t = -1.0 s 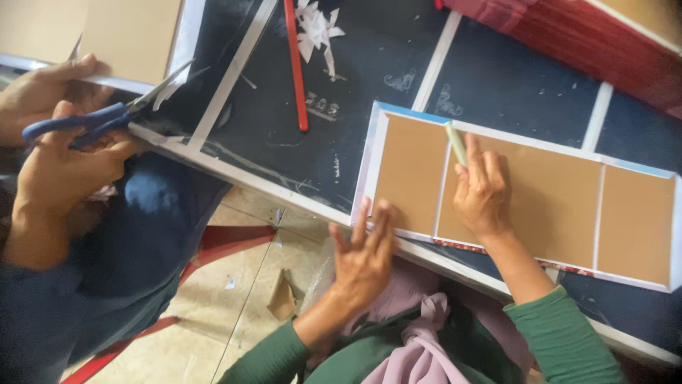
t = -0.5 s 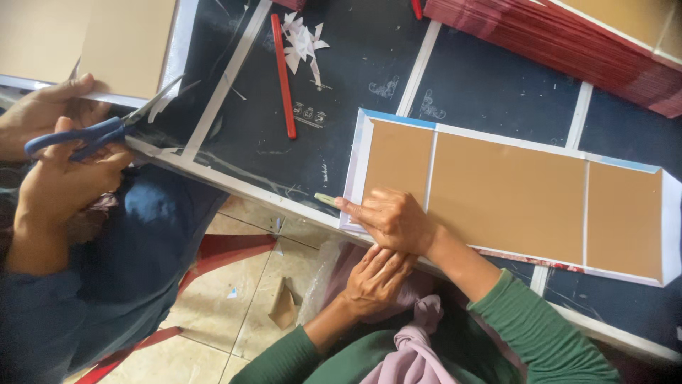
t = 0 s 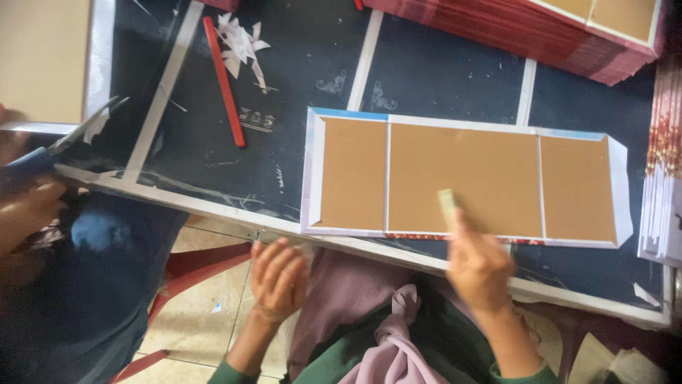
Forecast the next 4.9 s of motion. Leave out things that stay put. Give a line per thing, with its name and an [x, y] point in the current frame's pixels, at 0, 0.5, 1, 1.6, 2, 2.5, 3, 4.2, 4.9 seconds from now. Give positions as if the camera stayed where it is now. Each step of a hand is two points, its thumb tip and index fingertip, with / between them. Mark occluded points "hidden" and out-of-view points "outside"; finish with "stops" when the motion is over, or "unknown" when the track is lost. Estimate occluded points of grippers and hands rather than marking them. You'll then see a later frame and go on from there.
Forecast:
long brown cardboard cover with white folded edges: [466, 181] [464, 184] [442, 215] [441, 221] [469, 221] [457, 221] [452, 219] [457, 212] [462, 215]
pale green folding stick: [450, 211] [598, 260] [605, 321] [617, 306] [637, 297] [582, 186] [624, 213] [624, 213] [577, 196]
left hand: [308, 269]/[311, 260] [486, 169]/[499, 130] [494, 230]/[511, 173] [584, 260]/[590, 262] [611, 292]/[604, 267] [605, 296]/[595, 268] [580, 260]/[608, 215] [581, 256]/[599, 218] [586, 254]/[574, 220]
right hand: [444, 237]/[445, 214] [593, 279]/[607, 260] [581, 320]/[582, 327] [606, 302]/[605, 314] [625, 304]/[639, 297] [591, 199]/[587, 184] [586, 251]/[608, 238] [588, 258]/[596, 235] [596, 207]/[591, 194]

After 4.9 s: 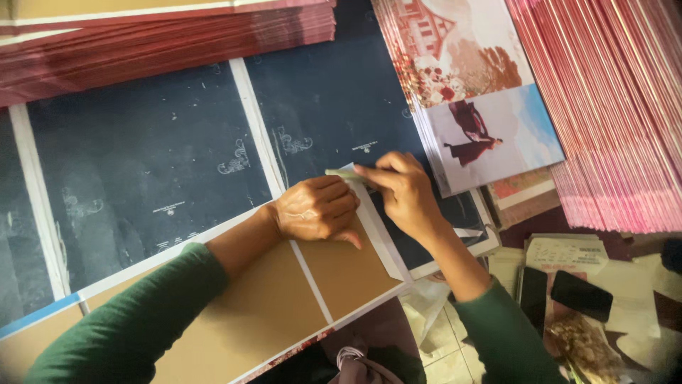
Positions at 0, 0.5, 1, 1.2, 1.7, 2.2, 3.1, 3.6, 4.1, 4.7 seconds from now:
long brown cardboard cover with white folded edges: [202, 302] [204, 305] [206, 305] [205, 311] [208, 326] [210, 321] [210, 321] [210, 321] [210, 321] [210, 305]
pale green folding stick: [352, 175] [378, 237] [402, 235] [347, 168] [387, 232] [389, 202] [393, 205] [394, 204] [409, 196] [413, 196]
left hand: [365, 248]/[346, 213] [361, 252]/[341, 217] [335, 225]/[311, 182] [327, 234]/[307, 193] [319, 236]/[307, 207] outside unknown
right hand: [371, 179]/[355, 171] [399, 241]/[382, 234] [420, 239]/[403, 223] [369, 175]/[350, 168] [411, 236]/[387, 229] [415, 208]/[389, 196] [409, 212]/[393, 199] [414, 212]/[396, 198] [434, 210]/[419, 192] [433, 208]/[425, 190]

